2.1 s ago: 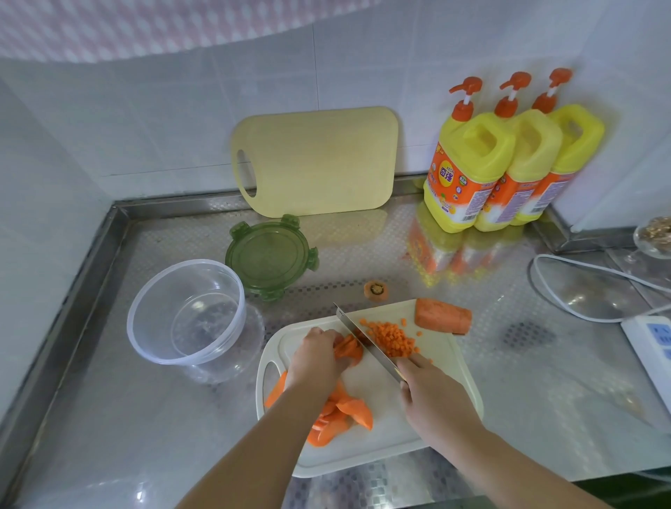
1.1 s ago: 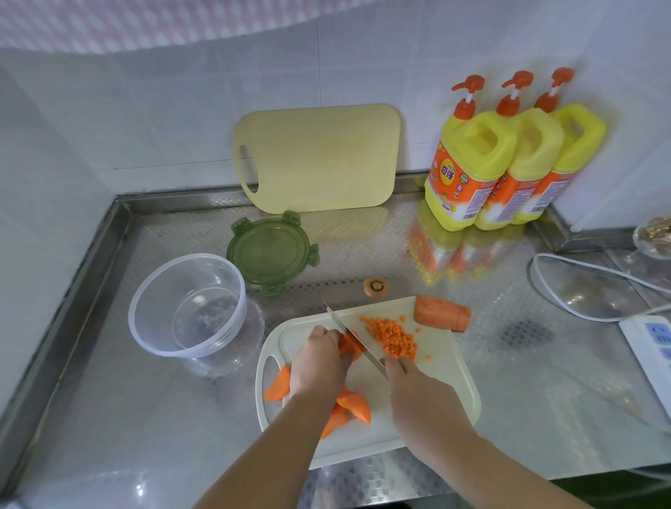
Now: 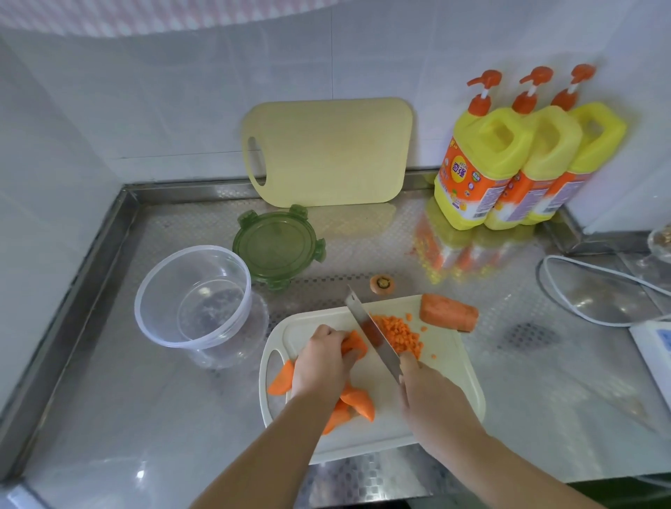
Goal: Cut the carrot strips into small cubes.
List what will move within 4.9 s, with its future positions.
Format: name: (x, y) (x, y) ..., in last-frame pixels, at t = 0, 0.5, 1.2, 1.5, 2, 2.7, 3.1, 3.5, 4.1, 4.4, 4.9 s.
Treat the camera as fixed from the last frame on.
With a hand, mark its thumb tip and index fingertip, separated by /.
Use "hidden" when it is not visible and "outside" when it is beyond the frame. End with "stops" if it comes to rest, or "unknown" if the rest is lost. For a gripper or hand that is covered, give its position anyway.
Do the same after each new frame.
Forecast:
steel kitchen knife: (380, 341) (370, 350) (376, 352) (378, 350) (366, 356) (378, 351) (367, 357) (364, 358) (367, 350) (359, 357) (355, 356)
bundle of carrot strips: (353, 344) (353, 346) (354, 348) (351, 348) (349, 349) (349, 349) (348, 351) (347, 351) stops
left hand: (358, 341)/(355, 337) (346, 335)/(347, 335) (346, 339)/(352, 337) (345, 340)/(351, 339) (342, 338)/(345, 338) (344, 341)/(349, 341) (338, 341)/(344, 340) stops
right hand: (397, 364)/(391, 353) (399, 381)/(386, 357) (394, 373)/(387, 359) (398, 372)/(390, 355) (394, 391)/(383, 355) (391, 371)/(392, 366) (392, 382)/(381, 360) (396, 396)/(382, 363) (385, 372)/(380, 355) (382, 387)/(377, 366) (368, 385)/(370, 363)

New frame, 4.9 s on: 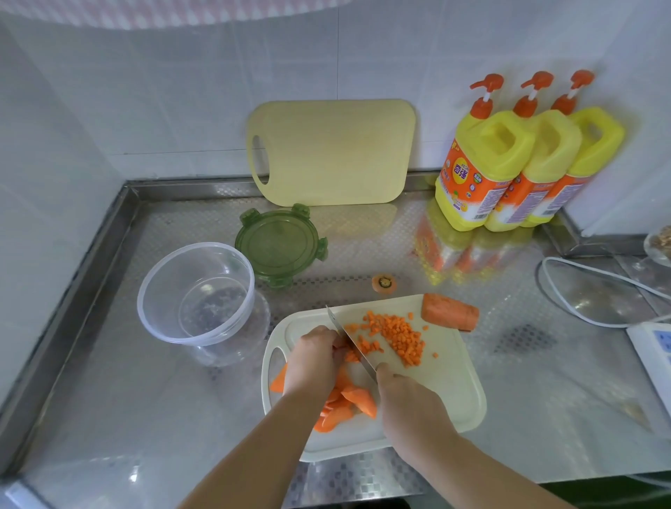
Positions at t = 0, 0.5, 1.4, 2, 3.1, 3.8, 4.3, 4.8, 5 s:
steel kitchen knife: (359, 353) (364, 352) (356, 355) (384, 351) (397, 344) (403, 345) (370, 362) (397, 348) (397, 347)
small stack of carrot slices: (361, 400) (361, 400) (361, 400) (361, 400) (361, 396) (358, 361) (315, 343) (325, 338) (325, 336)
left hand: (342, 340)/(342, 340) (337, 343)/(342, 338) (337, 342)/(339, 343) (338, 347)/(349, 342) (368, 405)/(364, 377) (371, 355)/(360, 350) (324, 334)/(321, 329) (318, 326)/(338, 323) (316, 321)/(335, 318)
right hand: (372, 382)/(373, 360) (377, 376)/(379, 366) (372, 385)/(373, 361) (403, 372)/(397, 357) (418, 362)/(415, 352) (426, 362)/(422, 365) (390, 378)/(394, 382) (418, 369)/(418, 369) (416, 369)/(416, 369)

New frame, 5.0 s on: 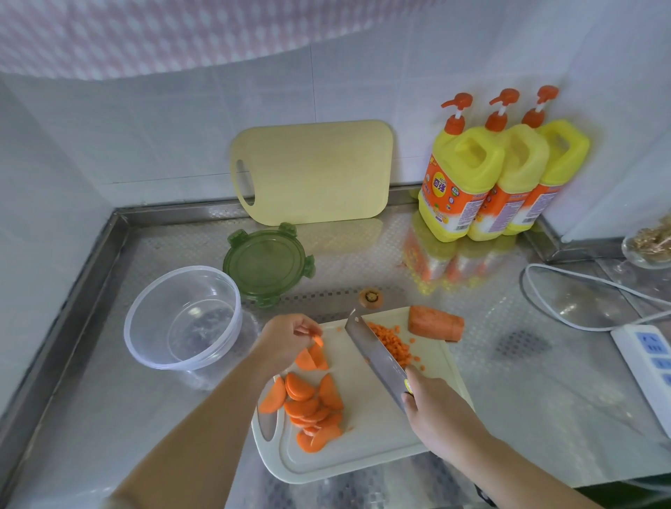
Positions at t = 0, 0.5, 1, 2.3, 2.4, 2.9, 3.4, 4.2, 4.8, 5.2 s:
small stack of carrot slices: (312, 355) (307, 357) (313, 354) (320, 353) (320, 357) (324, 356) (326, 360) (346, 378) (347, 379) (344, 374)
left hand: (303, 340)/(321, 336) (272, 352)/(296, 358) (317, 364)/(314, 333) (325, 385)/(332, 362) (327, 381)/(334, 361) (319, 348)/(327, 337) (326, 370)/(334, 344) (343, 384)/(358, 358) (334, 376)/(351, 363) (325, 365)/(326, 343)
right hand: (402, 384)/(402, 384) (398, 384)/(403, 385) (398, 382)/(402, 385) (390, 377)/(388, 369) (391, 378)/(389, 370) (395, 376)/(394, 369) (390, 374)/(391, 370) (400, 379)/(399, 370) (401, 382)/(400, 376) (397, 385)/(394, 377)

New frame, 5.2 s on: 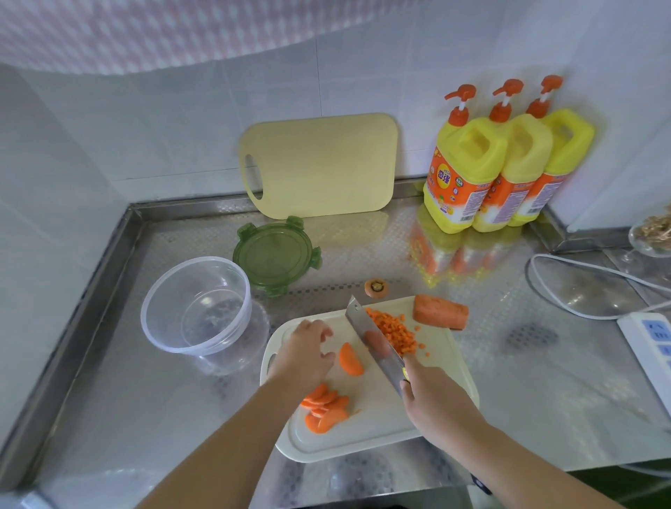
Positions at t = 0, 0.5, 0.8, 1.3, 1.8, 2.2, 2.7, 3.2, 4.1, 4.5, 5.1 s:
steel kitchen knife: (381, 347) (369, 357) (370, 345) (362, 353) (359, 354) (375, 339) (403, 360) (401, 360) (372, 349) (376, 345) (364, 344)
left hand: (332, 351)/(332, 331) (344, 353)/(342, 348) (342, 349)/(339, 342) (342, 347)/(338, 343) (339, 349)/(337, 342) (343, 348)/(337, 343) (375, 332)/(388, 345) (375, 322)/(394, 337) (342, 338)/(334, 332) (342, 349)/(341, 341) (339, 345)/(339, 338)
right hand: (401, 369)/(399, 361) (383, 382)/(377, 361) (390, 370)/(383, 352) (385, 380)/(375, 353) (382, 387)/(371, 353) (396, 362)/(385, 339) (469, 436)/(436, 389) (464, 422)/(432, 391) (389, 365)/(388, 370) (394, 367)/(388, 367) (381, 369)/(372, 350)

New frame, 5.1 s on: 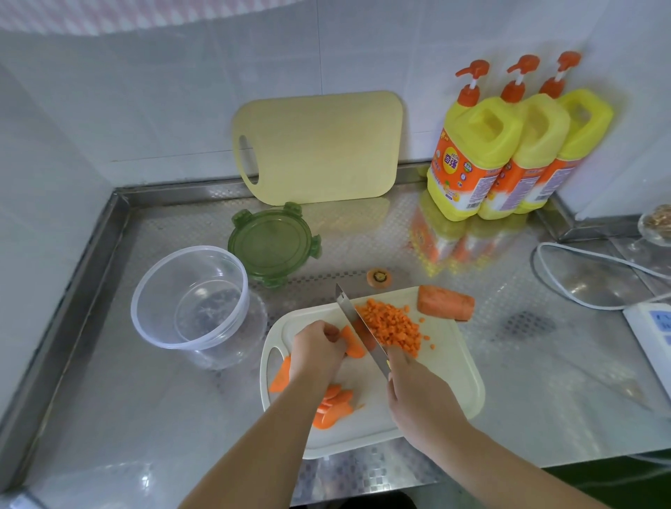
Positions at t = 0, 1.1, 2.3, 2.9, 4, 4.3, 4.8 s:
steel kitchen knife: (369, 338) (356, 342) (349, 341) (359, 340) (354, 345) (369, 325) (390, 320)
left hand: (342, 338)/(342, 330) (342, 340)/(341, 336) (340, 344)/(342, 338) (338, 343)/(340, 337) (337, 347)/(336, 339) (339, 345)/(343, 342) (338, 328)/(365, 315)
right hand: (387, 364)/(378, 344) (382, 392)/(372, 351) (378, 382)/(368, 346) (378, 364)/(371, 335) (371, 370)/(365, 349) (386, 350)/(379, 339) (408, 342)/(400, 329)

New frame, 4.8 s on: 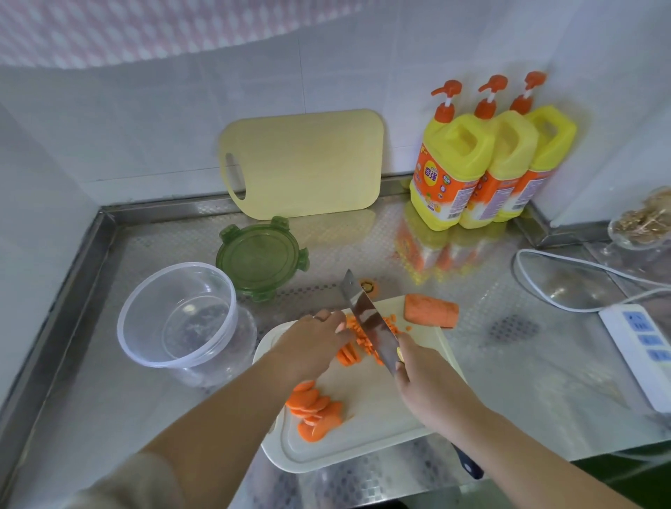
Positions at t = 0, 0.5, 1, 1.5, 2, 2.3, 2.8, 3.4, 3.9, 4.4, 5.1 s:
steel kitchen knife: (376, 331) (378, 328) (348, 384) (344, 385) (391, 347) (380, 340) (364, 348) stops
small stack of carrot slices: (347, 354) (344, 360) (337, 368) (338, 365) (337, 364) (339, 365) (337, 359) (334, 359) (333, 359) (337, 353) (335, 352)
left hand: (327, 340)/(353, 326) (335, 358)/(340, 338) (297, 334)/(302, 331) (335, 360)/(332, 360) (299, 331)/(316, 328) (340, 373)/(341, 341) (339, 361)/(334, 339) (336, 354)/(332, 348) (340, 359)/(334, 340) (342, 352)/(336, 332) (340, 349)/(330, 343)
right hand: (394, 352)/(387, 339) (395, 350)/(390, 340) (433, 410)/(385, 387) (418, 407)/(377, 387) (427, 369)/(411, 354) (405, 356)/(404, 368) (383, 365)/(376, 365) (382, 368)/(374, 363) (383, 370)/(376, 365) (384, 365)/(377, 362) (381, 370)/(371, 362)

